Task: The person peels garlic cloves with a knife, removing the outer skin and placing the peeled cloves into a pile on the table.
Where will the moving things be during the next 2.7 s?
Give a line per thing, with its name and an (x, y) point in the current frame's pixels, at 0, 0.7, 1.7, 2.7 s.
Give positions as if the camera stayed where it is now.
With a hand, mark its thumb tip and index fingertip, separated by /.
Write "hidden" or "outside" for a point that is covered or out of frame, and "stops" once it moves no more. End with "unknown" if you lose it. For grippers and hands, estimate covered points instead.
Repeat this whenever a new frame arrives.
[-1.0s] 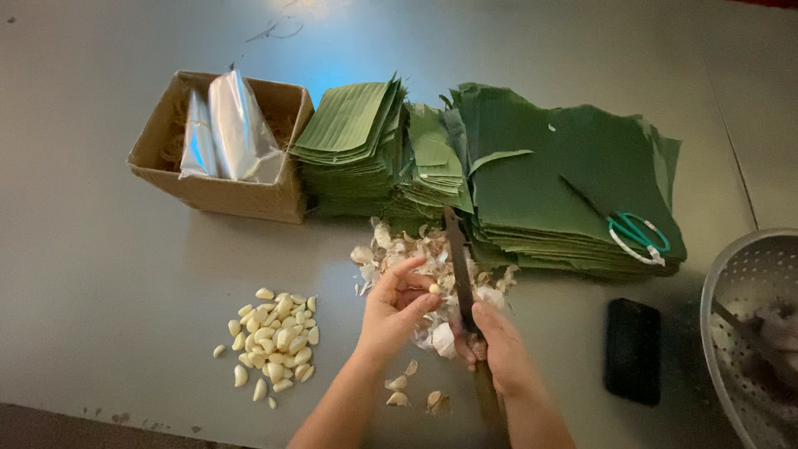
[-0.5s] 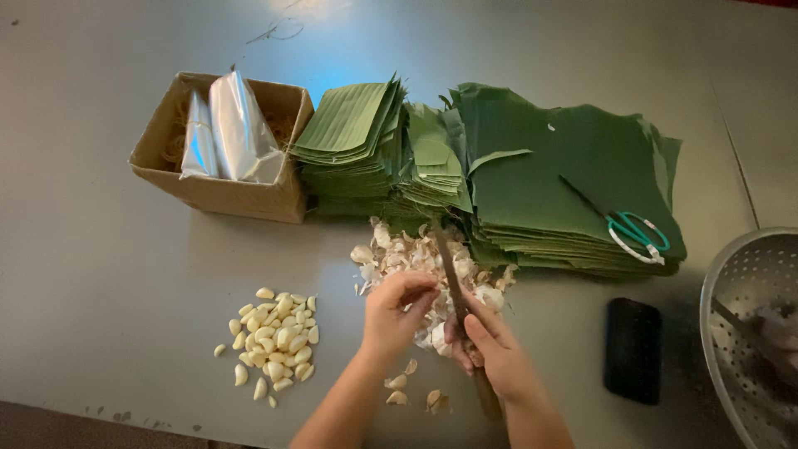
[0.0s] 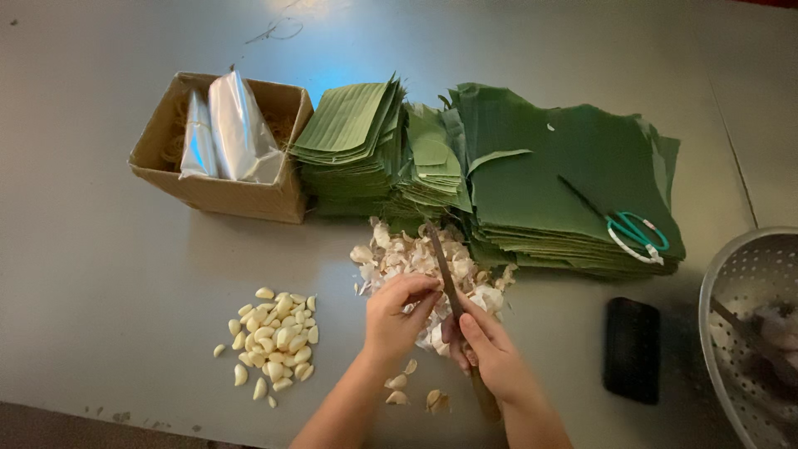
long dark knife: (456, 311) (458, 315) (480, 303) (446, 312)
right hand: (465, 316)/(445, 291) (469, 326)/(453, 294) (489, 307)/(478, 274) (449, 328)/(448, 289)

